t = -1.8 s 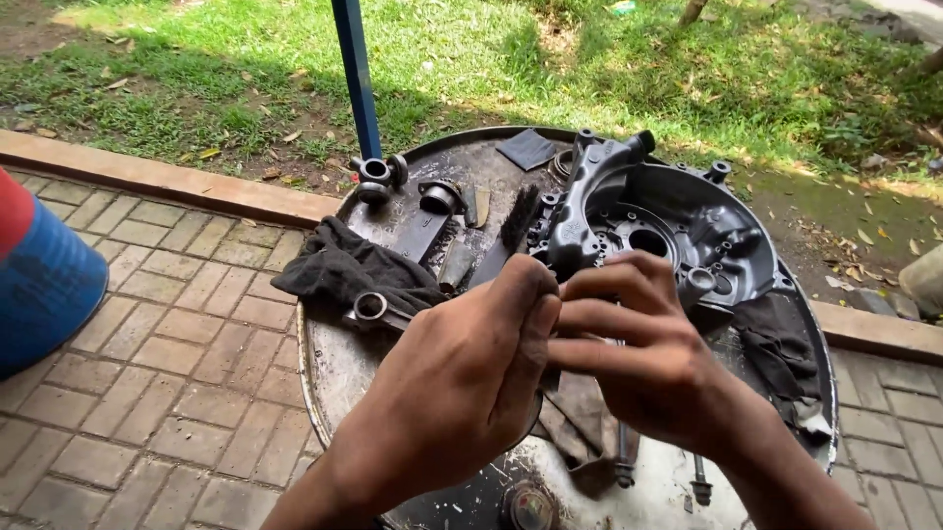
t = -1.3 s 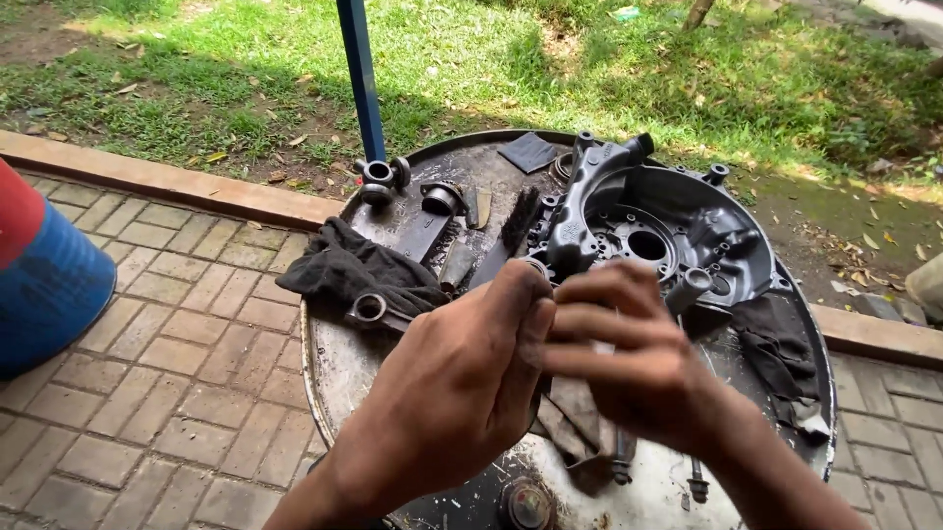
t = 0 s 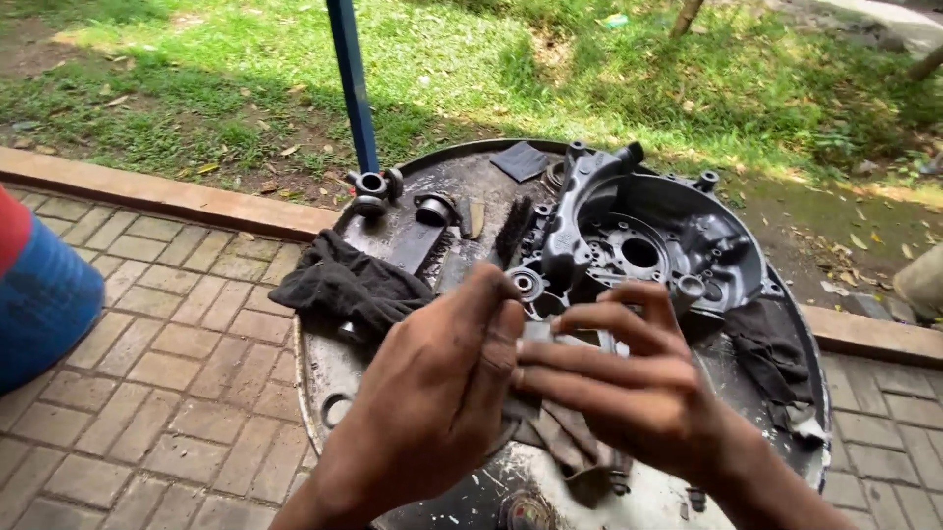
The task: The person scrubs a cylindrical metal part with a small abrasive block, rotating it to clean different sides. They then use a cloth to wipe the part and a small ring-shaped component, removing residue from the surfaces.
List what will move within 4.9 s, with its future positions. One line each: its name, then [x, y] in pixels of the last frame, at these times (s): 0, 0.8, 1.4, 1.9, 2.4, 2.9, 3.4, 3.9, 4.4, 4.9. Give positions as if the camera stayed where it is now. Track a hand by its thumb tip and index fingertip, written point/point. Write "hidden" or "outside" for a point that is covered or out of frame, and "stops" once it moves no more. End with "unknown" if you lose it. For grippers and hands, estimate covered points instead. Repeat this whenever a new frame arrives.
metal crankshaft with connecting rod: [469, 386] [464, 388] [470, 381] [473, 384] [474, 379] [474, 366] [470, 372] [463, 365] [465, 360] [463, 374]
small folded piece of sandpaper: [533, 339] [525, 336] [541, 319] [539, 335] [577, 291] [572, 323] [601, 334] [565, 350] [574, 360] [563, 359]
left hand: [520, 318]/[512, 330] [509, 295]/[504, 306] [523, 307]/[523, 327] [529, 310]/[531, 329] [485, 287]/[503, 299] [472, 282]/[494, 297] [478, 302]/[497, 305] [463, 327]/[487, 311] [469, 351]/[494, 319] [464, 351]/[493, 321]
right hand: [552, 415]/[521, 399] [541, 413]/[512, 394] [538, 388]/[514, 373] [541, 400]/[520, 380] [599, 297]/[580, 294] [593, 330]/[582, 323] [584, 342]/[600, 349] [546, 380]/[563, 366] [566, 379]/[573, 367] [567, 375]/[558, 329]

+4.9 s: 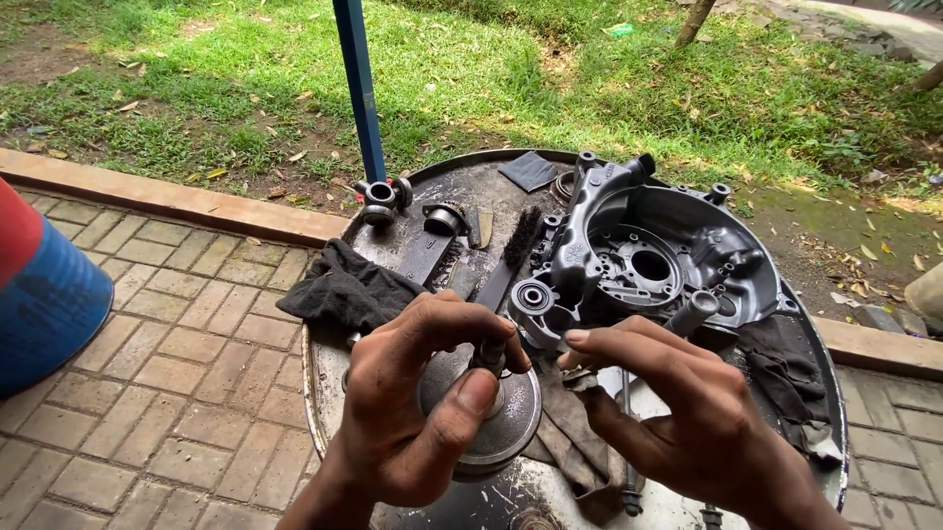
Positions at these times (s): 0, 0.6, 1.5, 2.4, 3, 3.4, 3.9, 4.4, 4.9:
small folded piece of sandpaper: [579, 378] [528, 405] [527, 360] [542, 370] [528, 358] [538, 365] [536, 377] [549, 342] [547, 353]
left hand: [481, 374]/[510, 342] [486, 354]/[506, 347] [485, 351]/[503, 333] [487, 353]/[510, 335] [514, 371]/[518, 341] [523, 369]/[523, 347] [520, 376]/[519, 350] [523, 374]/[523, 351] [527, 375]/[530, 346]
right hand: [583, 394]/[575, 348] [535, 457]/[535, 441] [549, 392]/[544, 382] [548, 413]/[540, 336] [539, 392]/[541, 373] [541, 396]/[549, 389] [540, 407]/[544, 390] [547, 382]/[551, 371] [538, 392]/[538, 381]

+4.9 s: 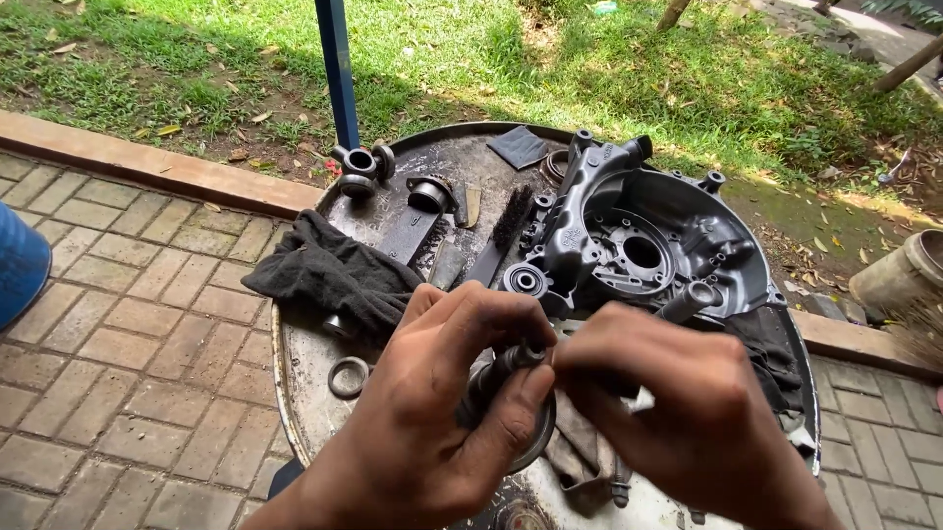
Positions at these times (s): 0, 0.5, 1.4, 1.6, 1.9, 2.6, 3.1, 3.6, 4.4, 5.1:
metal crankshaft with connecting rod: [491, 397] [490, 399] [496, 402] [498, 405] [512, 413] [487, 410] [476, 421] [478, 414] [490, 427] [483, 458]
small folded piece of sandpaper: [557, 353] [564, 348] [565, 354] [572, 362] [577, 374] [551, 370] [554, 381] [554, 372] [569, 393] [573, 445]
left hand: [541, 381]/[544, 348] [540, 379]/[543, 340] [552, 381]/[553, 336] [558, 385]/[559, 344] [568, 401]/[569, 360] [531, 387]/[535, 348] [536, 415]/[541, 365] [531, 396]/[538, 352] [549, 428]/[552, 378] [545, 465]/[544, 433]
right hand: [546, 396]/[546, 384] [554, 392]/[549, 384] [558, 390]/[559, 384] [564, 393]/[563, 384] [564, 389]/[566, 376] [541, 411]/[553, 387] [543, 420]/[542, 410] [543, 414]/[552, 419] [558, 416]/[562, 428] [591, 497]/[584, 493]

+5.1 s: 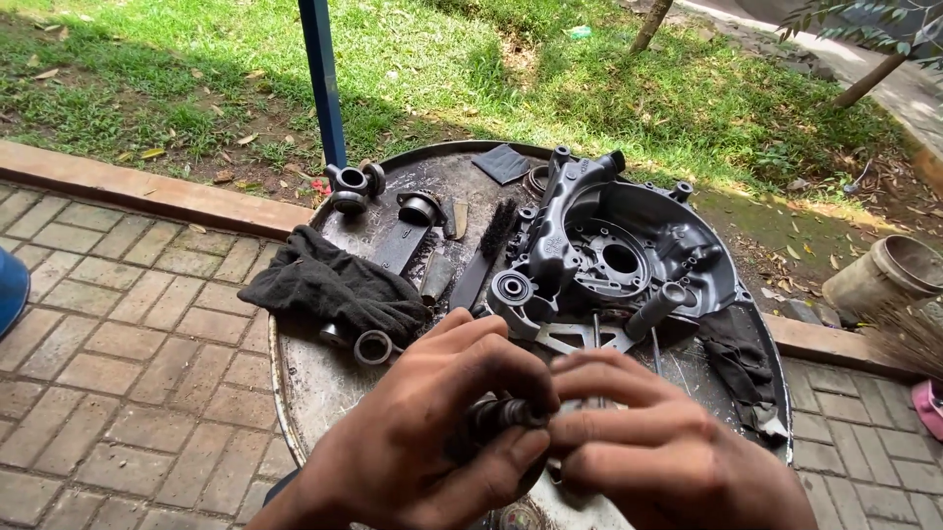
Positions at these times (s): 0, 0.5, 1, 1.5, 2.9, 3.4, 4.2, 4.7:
metal crankshaft with connecting rod: [483, 430] [460, 400] [455, 405] [462, 402] [476, 393] [471, 410] [471, 378] [475, 383]
small folded piece of sandpaper: [563, 420] [540, 377] [532, 371] [535, 369] [542, 372] [541, 405] [532, 392] [537, 403]
left hand: [538, 433]/[537, 406] [502, 393]/[509, 368] [495, 396]/[506, 367] [499, 394]/[512, 366] [517, 385]/[521, 357] [528, 405]/[532, 380] [516, 356]/[523, 326] [529, 358]/[530, 332]
right hand: [580, 461]/[575, 464] [554, 463]/[567, 465] [558, 444]/[563, 450] [539, 451]/[564, 454] [535, 404]/[550, 397] [529, 430]/[545, 423] [529, 431]/[537, 422] [542, 418]/[552, 420]

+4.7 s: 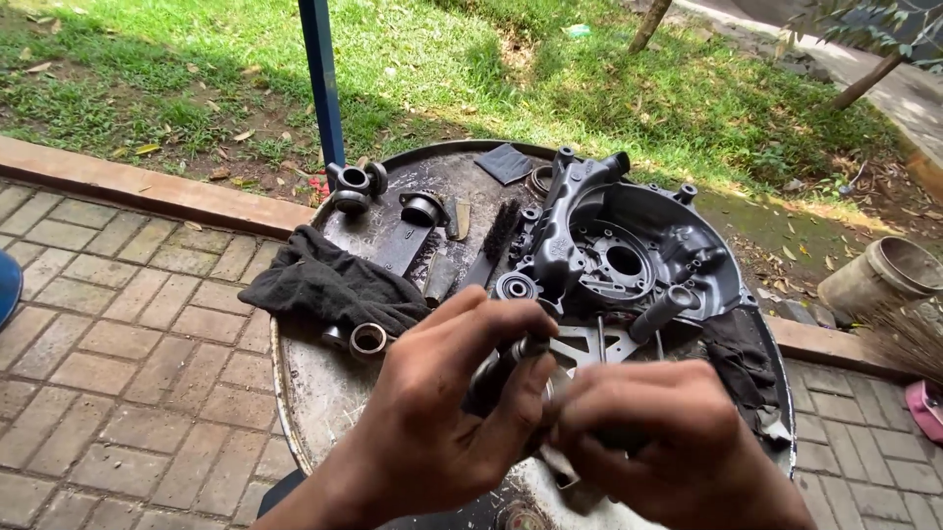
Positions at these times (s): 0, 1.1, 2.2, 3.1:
small folded piece of sandpaper: [551, 408] [559, 388] [546, 375] [552, 377]
left hand: [547, 362]/[548, 336] [555, 356]/[545, 331] [533, 347]/[518, 334] [542, 357]/[531, 341]
right hand: [557, 422]/[567, 424] [560, 402]/[561, 402] [535, 402]/[537, 395] [534, 421]/[542, 429]

